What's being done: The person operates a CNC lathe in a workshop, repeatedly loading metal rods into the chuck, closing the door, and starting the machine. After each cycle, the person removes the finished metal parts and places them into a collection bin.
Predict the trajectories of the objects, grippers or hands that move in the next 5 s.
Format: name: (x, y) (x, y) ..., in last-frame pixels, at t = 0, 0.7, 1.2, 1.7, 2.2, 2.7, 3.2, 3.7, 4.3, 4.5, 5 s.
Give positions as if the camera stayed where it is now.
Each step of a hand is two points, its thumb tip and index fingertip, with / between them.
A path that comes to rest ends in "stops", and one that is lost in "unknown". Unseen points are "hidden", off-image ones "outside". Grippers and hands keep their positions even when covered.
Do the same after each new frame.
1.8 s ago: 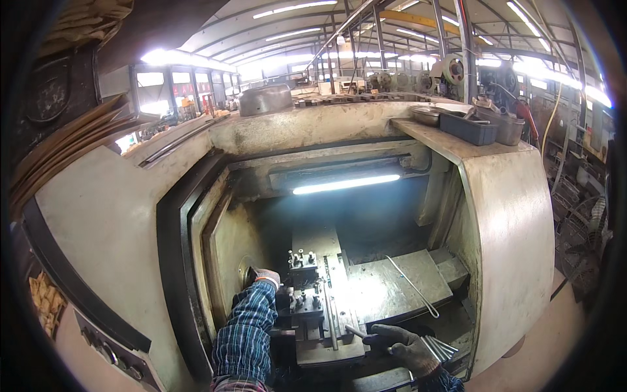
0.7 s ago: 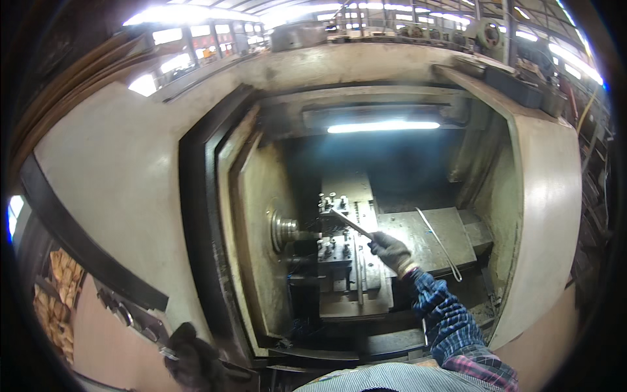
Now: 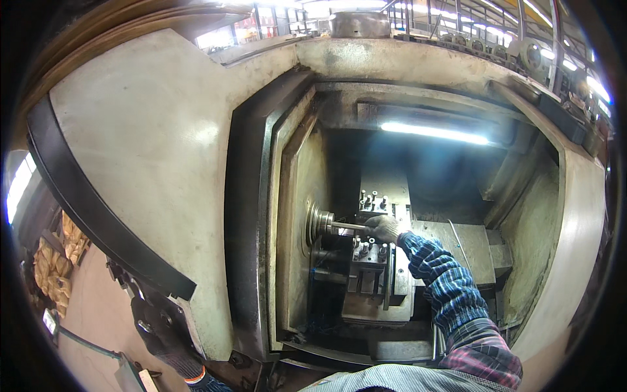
steel rod: (144, 326) (146, 332) (164, 325) (175, 324) outside hidden hidden hidden hidden hidden hidden
steel rod: (350, 226) (335, 224) (337, 221) hidden hidden hidden hidden hidden hidden hidden hidden
left hand: (159, 309)/(144, 303) (157, 312)/(142, 308) (166, 315)/(150, 304) (189, 322)/(173, 307) outside unknown
right hand: (363, 230)/(364, 227) (337, 233)/(347, 229) (329, 238)/(341, 218) (325, 226)/(326, 198) outside/(262, 379) outside outside unknown

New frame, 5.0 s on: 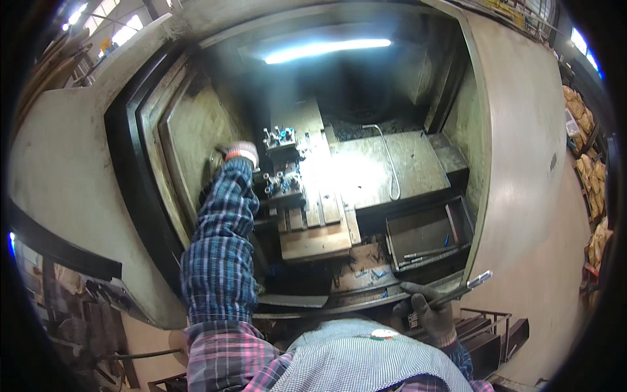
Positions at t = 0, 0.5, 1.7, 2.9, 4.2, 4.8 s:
steel rod: (455, 294) (447, 294) (332, 193) (276, 169) (255, 172) (254, 172)
steel rod: (276, 180) (272, 169) (129, 337) (134, 327) (144, 309) (201, 287)
left hand: (251, 159)/(244, 157) (264, 170)/(261, 167) (146, 323)/(142, 295) (123, 320)/(117, 303) (138, 312)/(126, 305) (219, 292)/(230, 273)
right hand: (415, 297)/(406, 289) (410, 295)/(402, 287) (350, 217)/(352, 210) (294, 171)/(300, 157) (252, 175)/(261, 159) (260, 294)/(242, 279)

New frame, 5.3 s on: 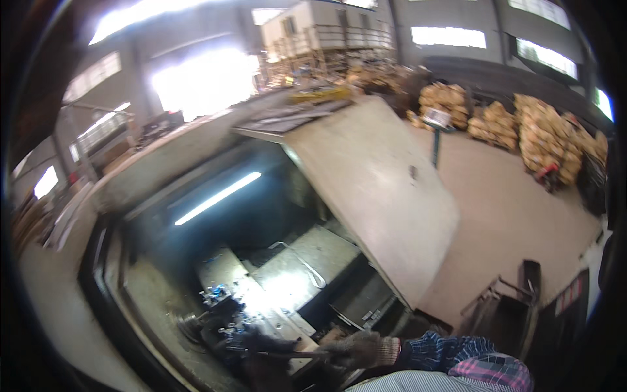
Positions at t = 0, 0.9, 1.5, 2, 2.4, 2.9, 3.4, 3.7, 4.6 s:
steel rod: (284, 354) (488, 367) hidden hidden hidden hidden hidden hidden hidden
left hand: (248, 341)/(259, 336) (264, 254)/(270, 237) (401, 240)/(392, 227) (405, 251)/(404, 235) (415, 252)/(415, 238) (444, 266)/(449, 262) (512, 306)/(513, 291) unknown
right hand: (337, 362)/(322, 350) (478, 377)/(472, 381) (465, 379)/(463, 381) (451, 380)/(451, 383) (464, 388)/(463, 389) outside unknown

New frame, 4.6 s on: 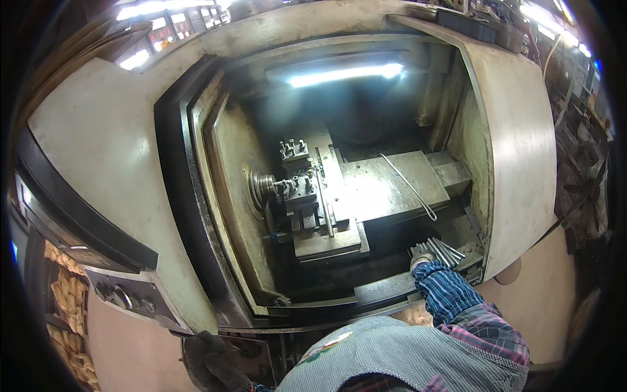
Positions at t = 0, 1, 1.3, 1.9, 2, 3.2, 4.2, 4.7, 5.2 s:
steel rod: (281, 184) (281, 184) (281, 184) (281, 184) (281, 184) (281, 184) hidden hidden (377, 127)
bunch of steel rods: (421, 252) (417, 253) (396, 239) (335, 210) (329, 197) (340, 204) stops
steel rod: hidden hidden hidden hidden hidden (353, 190) (416, 229) (416, 261) (387, 219)
steel rod: hidden hidden hidden hidden hidden (358, 186) (396, 163) stops
left hand: (208, 357)/(192, 341) (233, 311)/(221, 286) (233, 308)/(219, 286) (221, 322)/(215, 307) (222, 323)/(217, 309) (275, 284)/(271, 267) (281, 179)/(274, 176) (308, 185)/(305, 183) (386, 155)/(380, 128)
right hand: (415, 254)/(417, 248) (414, 287)/(415, 278) (403, 282)/(397, 261) (338, 225)/(339, 229) (331, 213)/(342, 209) (359, 205)/(364, 204) (423, 255)/(425, 249) (421, 284)/(422, 278) (396, 233)/(396, 228)

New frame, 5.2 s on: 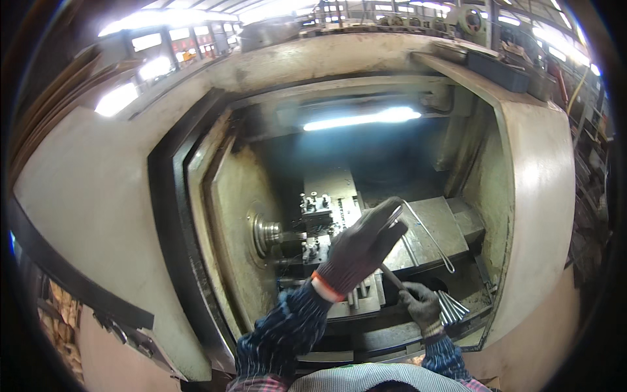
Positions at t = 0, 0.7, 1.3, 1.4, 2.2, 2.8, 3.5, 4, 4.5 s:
steel rod: (395, 216) (192, 352) (139, 370) (139, 371) (160, 359) (196, 383) outside hidden hidden
steel rod: (394, 278) (301, 230) (312, 230) (303, 232) hidden hidden hidden hidden hidden
left hand: (400, 229)/(397, 199) (141, 385)/(138, 373) (141, 351)/(130, 345) (142, 352)/(132, 346) (160, 353)/(142, 347) (201, 370)/(180, 357) outside unknown
right hand: (402, 294)/(402, 288) (321, 230)/(324, 226) (343, 228)/(347, 225) (323, 231)/(331, 227) (284, 242)/(292, 227) (285, 249)/(274, 228) (262, 375)/(234, 348) unknown

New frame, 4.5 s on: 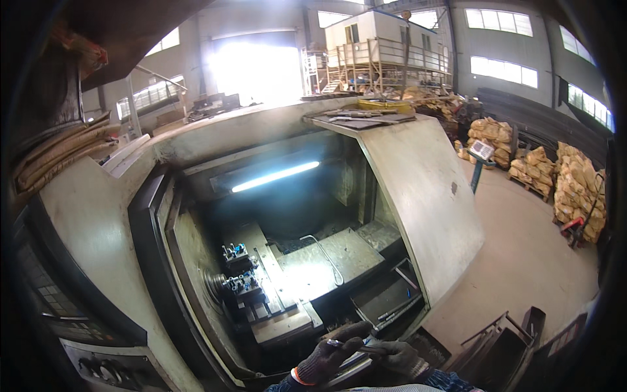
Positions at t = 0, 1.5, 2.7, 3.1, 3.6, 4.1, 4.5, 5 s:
steel rod: (227, 281) (227, 281) (246, 277) (236, 249) (170, 352) outside outside outside
steel rod: (355, 347) (443, 282) (444, 283) (408, 280) (296, 280) (242, 276) (238, 282) (226, 284)
left hand: (356, 341)/(365, 326) (314, 304)/(311, 297) (242, 284)/(243, 282) (275, 248)/(274, 246) (187, 335)/(178, 317) (123, 388)/(113, 383) (124, 388)/(117, 381) (128, 389)/(116, 377)
right hand: (376, 359)/(371, 349) (431, 283)/(420, 287) (417, 294)/(412, 294) (394, 303)/(392, 296) (319, 288)/(321, 285) (259, 272)/(266, 268) (247, 282)/(248, 278) (225, 293)/(231, 289)

